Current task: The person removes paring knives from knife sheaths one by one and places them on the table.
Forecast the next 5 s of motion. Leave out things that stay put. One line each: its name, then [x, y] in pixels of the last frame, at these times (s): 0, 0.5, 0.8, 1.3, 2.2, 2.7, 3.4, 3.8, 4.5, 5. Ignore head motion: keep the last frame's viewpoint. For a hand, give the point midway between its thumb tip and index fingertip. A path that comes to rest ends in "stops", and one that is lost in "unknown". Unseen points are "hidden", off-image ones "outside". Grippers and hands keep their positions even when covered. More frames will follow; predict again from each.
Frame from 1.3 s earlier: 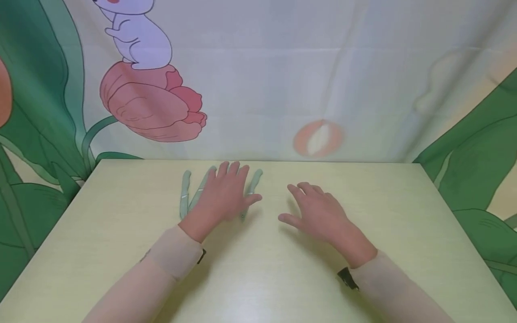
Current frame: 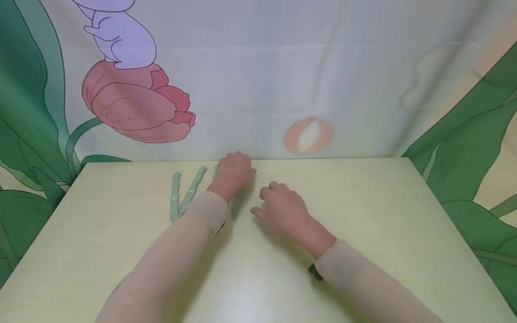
paring knife with green handle: hidden hidden hidden [249, 191] [252, 192] [257, 185] [260, 176] [261, 175] [263, 180] [264, 187]
green knife sheath: [238, 207] [237, 209] [243, 208] [252, 205] [256, 204] [262, 200] [273, 193] [277, 188] [284, 186] [286, 188]
left hand: [244, 171] [245, 171] [243, 172] [241, 175] [241, 174] [245, 166] [245, 161] [243, 160] [239, 171] [239, 180]
right hand: [254, 201] [251, 202] [250, 204] [252, 207] [257, 207] [261, 200] [272, 195] [277, 191] [281, 187] [284, 187]

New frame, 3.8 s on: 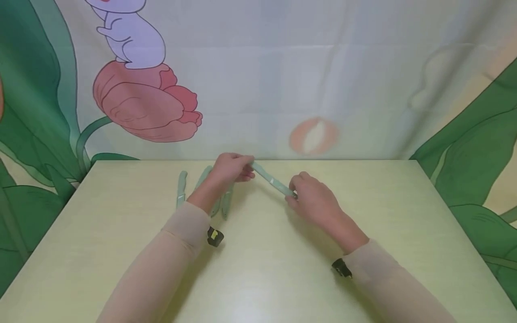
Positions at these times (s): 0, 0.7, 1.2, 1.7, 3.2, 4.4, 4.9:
paring knife with green handle: [267, 176] [268, 181] [269, 188] [269, 191] [270, 188] [272, 190] [272, 192]
left hand: [248, 161] [244, 171] [245, 180] [246, 186] [258, 186] [254, 189] [254, 190]

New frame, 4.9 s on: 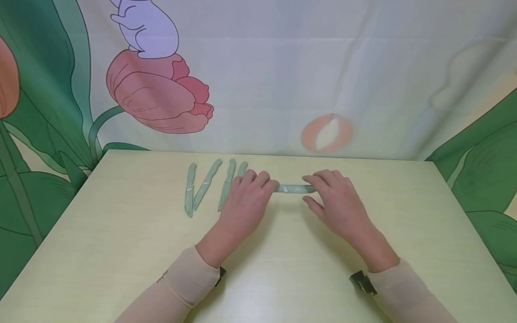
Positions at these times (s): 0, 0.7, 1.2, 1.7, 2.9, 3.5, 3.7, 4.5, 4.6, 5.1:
paring knife with green handle: [281, 188] [285, 197] [285, 198] [284, 198] stops
green knife sheath: [301, 188] [298, 198] stops
left hand: [262, 186] [267, 194] [267, 196] [266, 196] stops
right hand: [294, 187] [287, 195] [287, 197] stops

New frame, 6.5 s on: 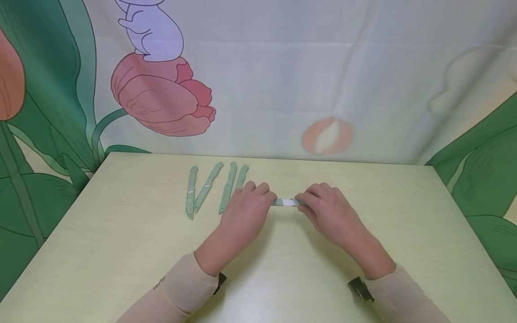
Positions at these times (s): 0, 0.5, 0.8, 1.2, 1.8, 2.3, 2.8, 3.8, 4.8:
paring knife with green handle: [279, 202] [278, 202] [277, 202] [277, 202] [276, 201] [275, 201] [275, 201] [272, 201] [268, 198]
left hand: [261, 199] [260, 199] [260, 199] [259, 198] [259, 198] [258, 198] [257, 198] [253, 197] [250, 196]

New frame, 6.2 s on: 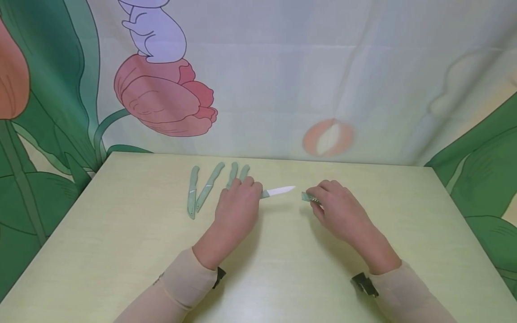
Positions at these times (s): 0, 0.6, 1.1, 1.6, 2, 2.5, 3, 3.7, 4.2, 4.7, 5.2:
paring knife with green handle: [266, 194] [270, 194] [284, 196] [309, 205] [330, 212] [349, 217] [356, 215] [355, 212] [349, 214] [352, 222] [352, 222]
green knife sheath: [311, 198] [318, 197] [330, 198] [349, 202] [362, 207] [368, 215] [370, 219] [368, 224] [363, 223] [361, 226] [365, 235]
left hand: [250, 194] [252, 194] [266, 196] [286, 206] [303, 212] [319, 218] [326, 219] [329, 220] [332, 220] [329, 216] [319, 208]
right hand: [300, 195] [307, 195] [316, 195] [331, 196] [341, 201] [348, 205] [351, 211] [347, 213] [341, 212] [342, 210] [337, 202]

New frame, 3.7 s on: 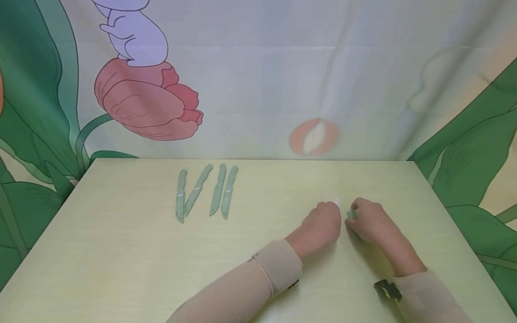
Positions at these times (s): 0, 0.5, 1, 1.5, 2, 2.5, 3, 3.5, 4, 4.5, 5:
paring knife with green handle: [338, 206] [333, 209] [335, 217] stops
green knife sheath: [352, 218] [347, 217] [346, 220] [349, 228] stops
green paring knife in sheath: [229, 191] [229, 191] [229, 191] [229, 191] [229, 191] [229, 191] [229, 191] [229, 191] [229, 191] [234, 196] [239, 201]
left hand: [318, 216] [321, 216] [318, 213] [308, 205] [287, 196] [262, 189] [238, 176] [230, 172] [231, 166] [231, 166] [232, 169]
right hand: [335, 209] [329, 208] [330, 206] [325, 199] [310, 192] [291, 193] [274, 194] [267, 195] [268, 198] [268, 199] [260, 201]

